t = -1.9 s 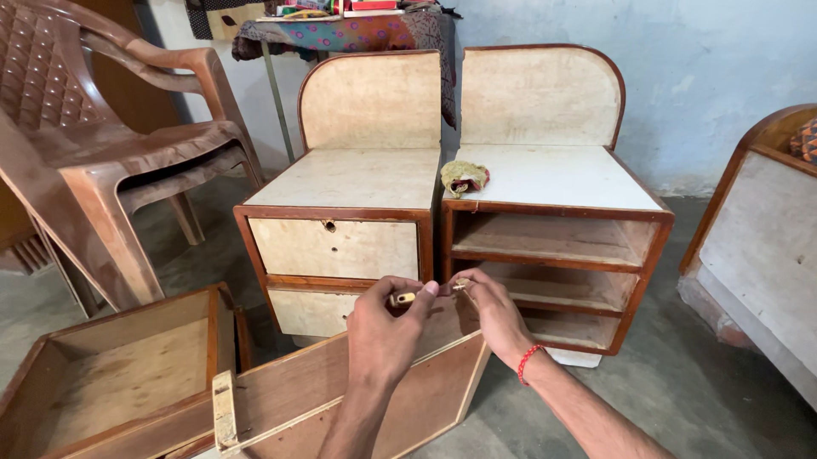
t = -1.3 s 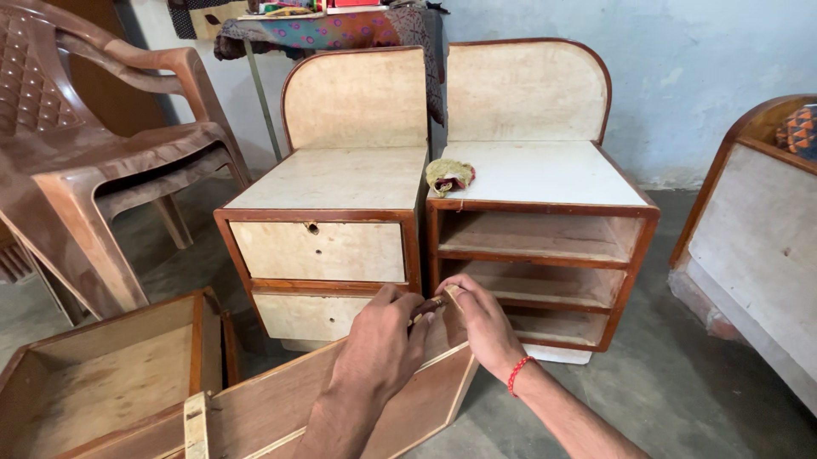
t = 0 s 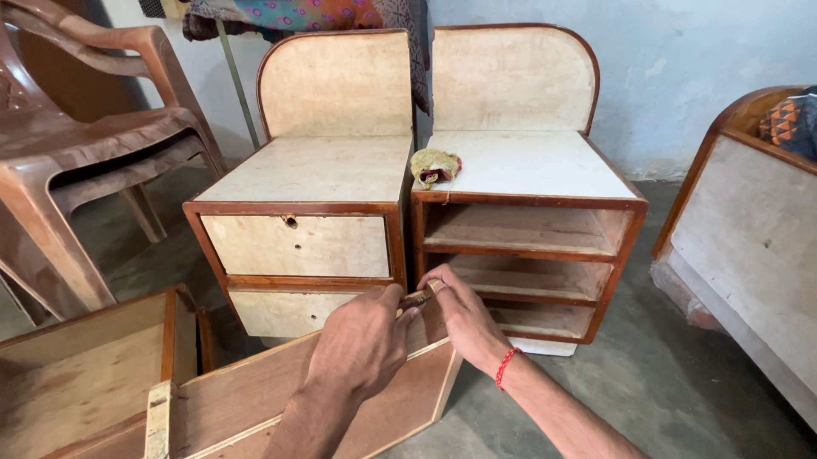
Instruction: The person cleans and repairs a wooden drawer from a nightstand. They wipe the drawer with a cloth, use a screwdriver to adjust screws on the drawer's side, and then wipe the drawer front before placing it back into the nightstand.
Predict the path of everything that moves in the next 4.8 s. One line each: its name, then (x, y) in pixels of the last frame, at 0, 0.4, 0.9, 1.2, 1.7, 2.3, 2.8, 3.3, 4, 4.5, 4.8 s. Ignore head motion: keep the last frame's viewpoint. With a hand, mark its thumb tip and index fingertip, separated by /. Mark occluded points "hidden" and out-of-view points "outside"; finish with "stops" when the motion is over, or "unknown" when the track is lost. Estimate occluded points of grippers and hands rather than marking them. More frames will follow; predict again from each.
wooden drawer with white front: (313, 393) (310, 393) (300, 400) (349, 416) (316, 435) (375, 355) (474, 397) (497, 423) (499, 440) (479, 422) (463, 417)
red and yellow screwdriver: (415, 300) (414, 299) (406, 276) (414, 307) (371, 379) (316, 289) (395, 327) (415, 356) (426, 363) (490, 341) (493, 349)
left hand: (412, 312)/(394, 310) (412, 312)/(396, 310) (447, 283)/(435, 281) (426, 307)/(414, 306) (406, 432)/(373, 375) (355, 279)/(323, 282) (438, 323)/(401, 313) (457, 353)/(361, 315) (467, 393)/(376, 284) (341, 271)/(357, 263) (405, 238)/(439, 258)
right hand: (439, 282)/(425, 289) (439, 283)/(424, 291) (438, 301)/(438, 280) (461, 338)/(442, 350) (432, 331)/(420, 355) (376, 331)/(373, 320) (442, 402)/(443, 336) (461, 410)/(460, 359) (444, 410)/(461, 369) (501, 352)/(494, 346) (483, 368)/(508, 352)

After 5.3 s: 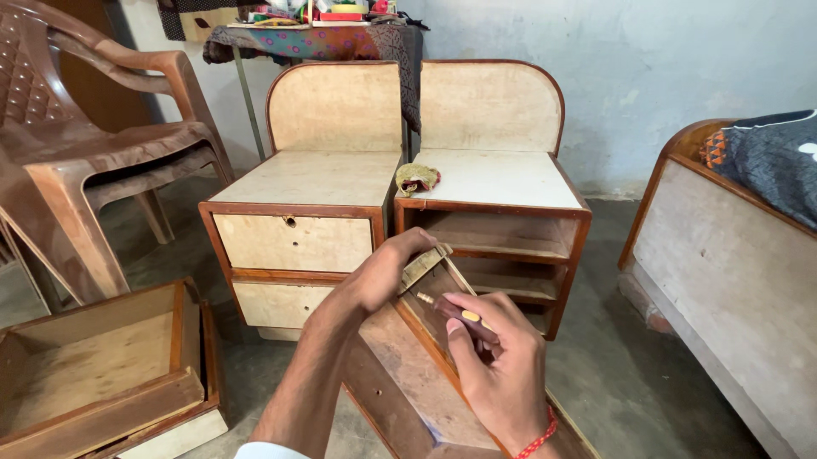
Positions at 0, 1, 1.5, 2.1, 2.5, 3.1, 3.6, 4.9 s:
wooden drawer with white front: (434, 376) (425, 372) (451, 380) (433, 373) (435, 373) (432, 372) (432, 374) (436, 382)
red and yellow screwdriver: (466, 317) (466, 325) (510, 255) (473, 312) (469, 318) (460, 302) (454, 305) (467, 293)
left hand: (423, 243)/(445, 254) (435, 265)/(453, 244) (472, 259)/(481, 282) (432, 234)/(456, 257) (435, 238)/(452, 245) (427, 253)/(434, 239) (426, 247)/(433, 239) (438, 239)/(447, 250)
right hand: (454, 323)/(448, 298) (449, 314)/(463, 311) (503, 240)/(498, 253) (455, 312)/(463, 291) (451, 313)/(462, 294) (453, 303)/(460, 294) (449, 306)/(460, 293) (467, 279)/(476, 281)

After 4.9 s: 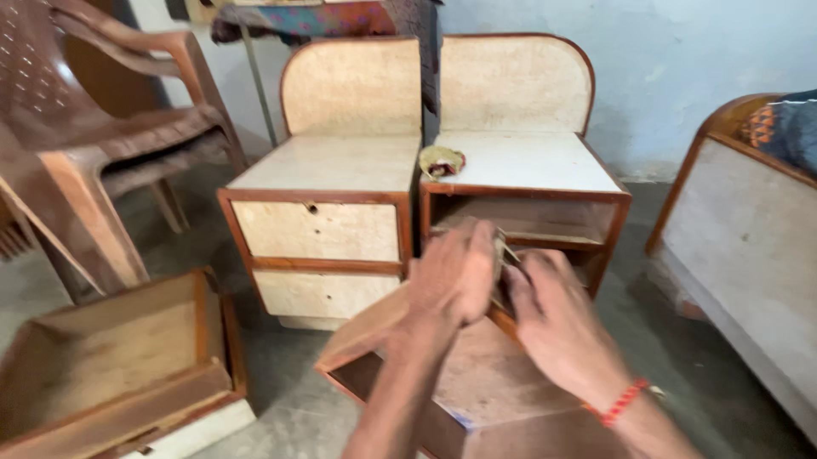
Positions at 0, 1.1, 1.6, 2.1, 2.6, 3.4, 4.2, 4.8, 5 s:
wooden drawer with white front: (479, 376) (462, 355) (459, 357) (457, 359) (463, 360) (463, 358) (415, 341) (431, 334) (422, 336)
red and yellow screwdriver: (508, 283) (523, 265) (510, 257) (478, 258) (465, 268) hidden (410, 252) (370, 169) (374, 174)
left hand: (480, 226)/(485, 238) (441, 232)/(454, 236) (431, 226)/(456, 237) (441, 228)/(463, 233) (438, 222)/(459, 239) (449, 226)/(464, 223) (338, 239)/(361, 246) (338, 290)/(358, 288) (335, 293)/(357, 284)
right hand: (509, 269)/(517, 271) (504, 277)/(494, 253) (612, 177)/(583, 234) (559, 188)/(539, 240) (537, 197)/(524, 250) (593, 196)/(545, 239) (416, 261)/(417, 246) (382, 172)/(387, 161) (386, 181)/(397, 175)

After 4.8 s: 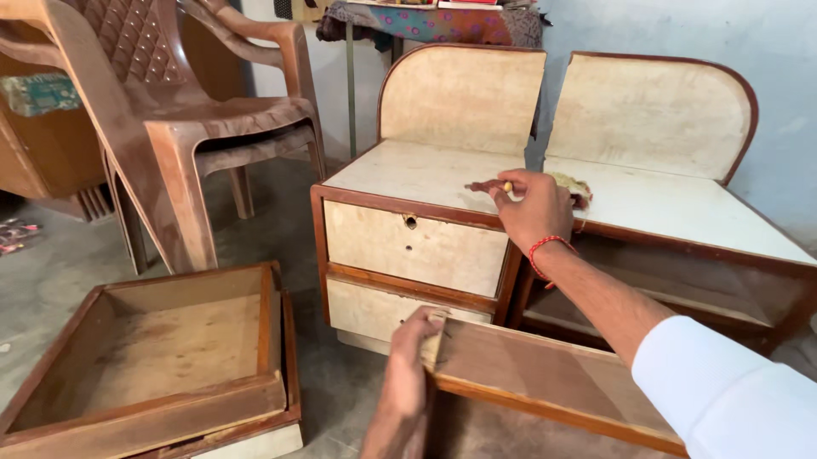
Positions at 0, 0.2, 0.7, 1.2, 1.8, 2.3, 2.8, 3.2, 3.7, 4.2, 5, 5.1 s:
wooden drawer with white front: (543, 402) (541, 406) (576, 408) (574, 408) (554, 427) (551, 426) (560, 433) (557, 438) (550, 436) (531, 424) outside outside
yellow-green cloth: (569, 191) (569, 191) (552, 193) (502, 323) (587, 349) (625, 358) (565, 351) (593, 360) (777, 453) hidden hidden hidden
left hand: (431, 323)/(451, 324) (435, 328)/(458, 321) (426, 333)/(433, 319) (413, 329)/(434, 312) (429, 306)/(420, 310) (428, 306)/(422, 310) (418, 308)/(434, 313) (428, 304)/(424, 309) (428, 301)/(415, 303) (382, 392)/(409, 357) (404, 440)/(388, 417) (402, 441)/(384, 420)
right hand: (495, 192)/(502, 181) (493, 202)/(505, 198) (557, 202)/(555, 196) (450, 396)/(466, 331) (519, 392)/(547, 339) (538, 432)/(552, 351) (527, 442)/(529, 335) (578, 438)/(553, 357) (708, 435)/(750, 416) (632, 408)/(662, 454) (583, 416)/(605, 441) (581, 420)/(600, 443)

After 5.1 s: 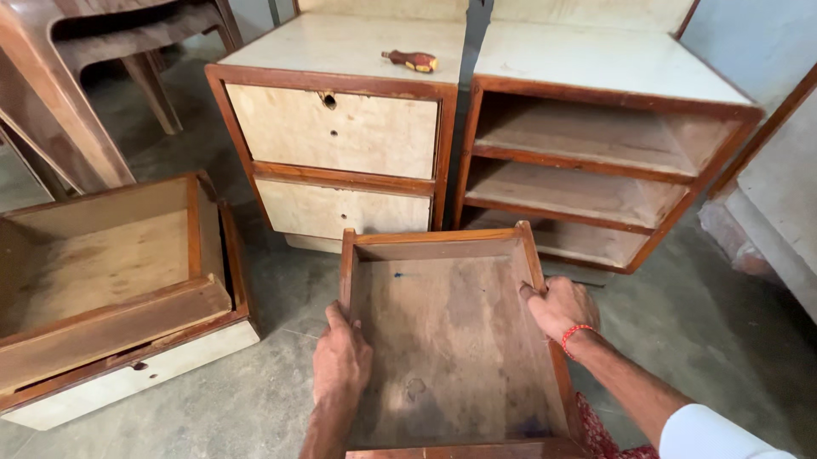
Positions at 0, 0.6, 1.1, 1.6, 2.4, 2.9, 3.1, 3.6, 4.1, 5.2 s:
wooden drawer with white front: (449, 344) (453, 356) (458, 352) (458, 352) (457, 358) (453, 357) (452, 358) (449, 353) (449, 355) (443, 260)
yellow-green cloth: hidden (419, 308) (375, 322) (374, 324) (473, 302) (408, 336) (450, 374) (430, 434) (427, 385) (557, 158)
left hand: (355, 325)/(338, 310) (359, 334)/(337, 319) (362, 344)/(337, 316) (360, 344)/(335, 315) (371, 350)/(343, 324) (368, 345)/(344, 325) (368, 344)/(341, 319) (404, 365)/(393, 353) (395, 396)/(369, 394) (352, 151)/(339, 182)
right hand: (521, 286)/(538, 304) (427, 329)/(437, 297) (383, 363)/(384, 326) (376, 362)/(374, 319) (435, 333)/(467, 303) (427, 370)/(411, 334) (460, 378)/(450, 371) outside/(449, 443) (418, 417)/(439, 391) (545, 195)/(549, 152)

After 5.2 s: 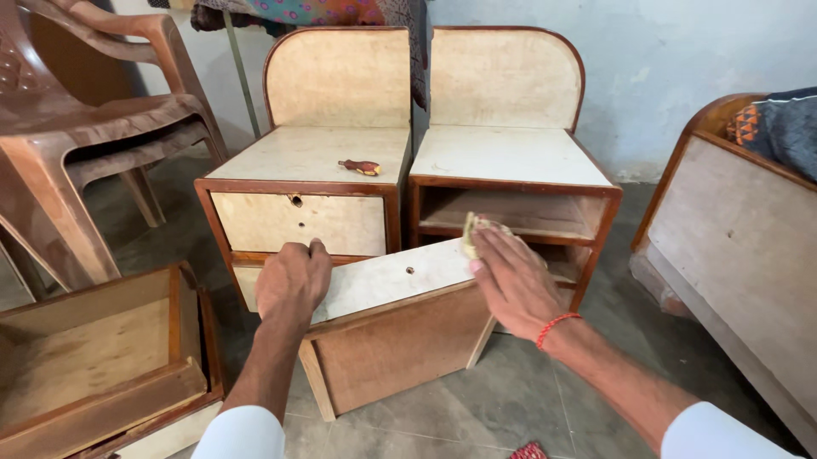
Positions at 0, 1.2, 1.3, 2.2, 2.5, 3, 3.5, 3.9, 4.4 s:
yellow-green cloth: (476, 236) (404, 268) (373, 275) (388, 269) (426, 259) (407, 267) (467, 257) (393, 278) (456, 263)
left hand: (315, 240)/(306, 265) (316, 235)/(305, 222) (308, 230)/(303, 234) (313, 242)/(302, 224) (316, 241)/(309, 229) (315, 241)/(307, 219) (308, 225)/(313, 261) (308, 225)/(312, 256) (363, 259)/(344, 275)
right hand: (470, 265)/(471, 231) (365, 298)/(376, 259) (331, 317)/(336, 268) (353, 314)/(362, 269) (390, 300)/(400, 250) (363, 301)/(378, 259) (439, 284)/(437, 249) (356, 315)/(366, 276) (420, 312)/(427, 251)

